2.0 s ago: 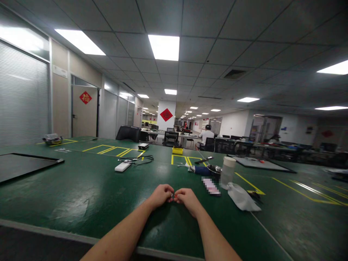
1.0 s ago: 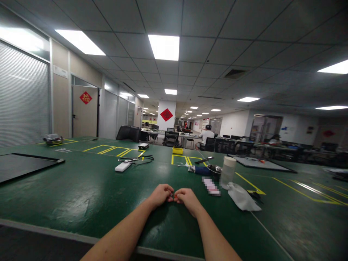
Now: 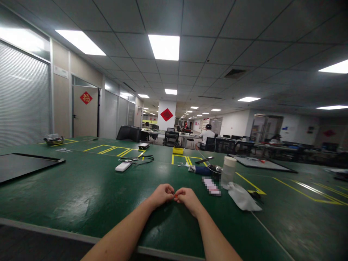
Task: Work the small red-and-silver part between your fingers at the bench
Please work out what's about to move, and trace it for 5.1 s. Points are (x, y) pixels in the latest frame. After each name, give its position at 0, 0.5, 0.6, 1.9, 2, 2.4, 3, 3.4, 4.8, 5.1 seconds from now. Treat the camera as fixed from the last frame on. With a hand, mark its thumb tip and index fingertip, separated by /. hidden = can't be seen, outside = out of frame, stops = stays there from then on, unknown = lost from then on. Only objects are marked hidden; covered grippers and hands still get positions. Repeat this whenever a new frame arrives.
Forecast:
left hand: (172, 198)/(174, 193) (172, 194)/(174, 193) (173, 190)/(175, 193) (175, 194)/(177, 196) (175, 189)/(177, 196) (173, 184)/(177, 193) (174, 185)/(177, 194) (173, 197)/(176, 195) (175, 191)/(175, 193) (174, 197)/(174, 194)
right hand: (179, 198)/(175, 196) (177, 192)/(175, 194) (178, 187)/(175, 194) (177, 191)/(175, 195) (180, 185)/(176, 194) (185, 181)/(177, 193) (182, 183)/(177, 193) (178, 197)/(175, 196) (179, 186)/(176, 193) (177, 197)/(174, 195)

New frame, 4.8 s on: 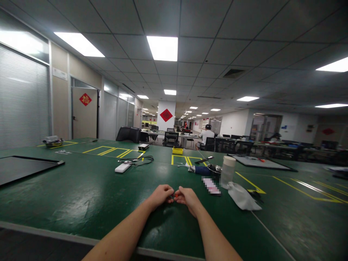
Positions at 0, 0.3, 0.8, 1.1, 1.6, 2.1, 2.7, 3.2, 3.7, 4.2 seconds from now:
left hand: (175, 191)/(174, 194) (174, 197)/(174, 195) (173, 187)/(174, 192) (171, 182)/(174, 191) (172, 196)/(174, 193) (172, 196)/(175, 194) (170, 181)/(175, 191) (173, 198)/(175, 193) (172, 200)/(176, 196) (169, 196)/(176, 195)
right hand: (178, 187)/(176, 194) (177, 198)/(174, 196) (178, 187)/(176, 194) (185, 181)/(177, 193) (177, 197)/(174, 196) (175, 195)/(175, 196) (187, 180)/(177, 192) (176, 197)/(175, 195) (178, 199)/(174, 195) (180, 183)/(176, 193)

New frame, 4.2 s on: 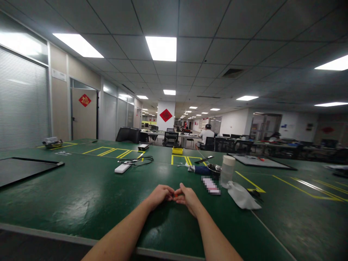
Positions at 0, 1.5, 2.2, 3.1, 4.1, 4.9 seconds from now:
left hand: (169, 196)/(176, 195) (173, 198)/(175, 192) (172, 198)/(175, 193) (168, 197)/(174, 187) (169, 196)/(174, 190) (173, 198)/(174, 195)
right hand: (180, 183)/(175, 193) (175, 196)/(174, 193) (176, 189)/(175, 195) (184, 181)/(176, 193) (180, 186)/(176, 193) (175, 197)/(175, 195)

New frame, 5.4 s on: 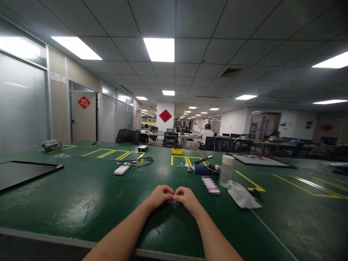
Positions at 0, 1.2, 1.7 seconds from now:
right hand: (174, 198)/(175, 197) (172, 205)/(175, 203) (172, 204)/(171, 199)

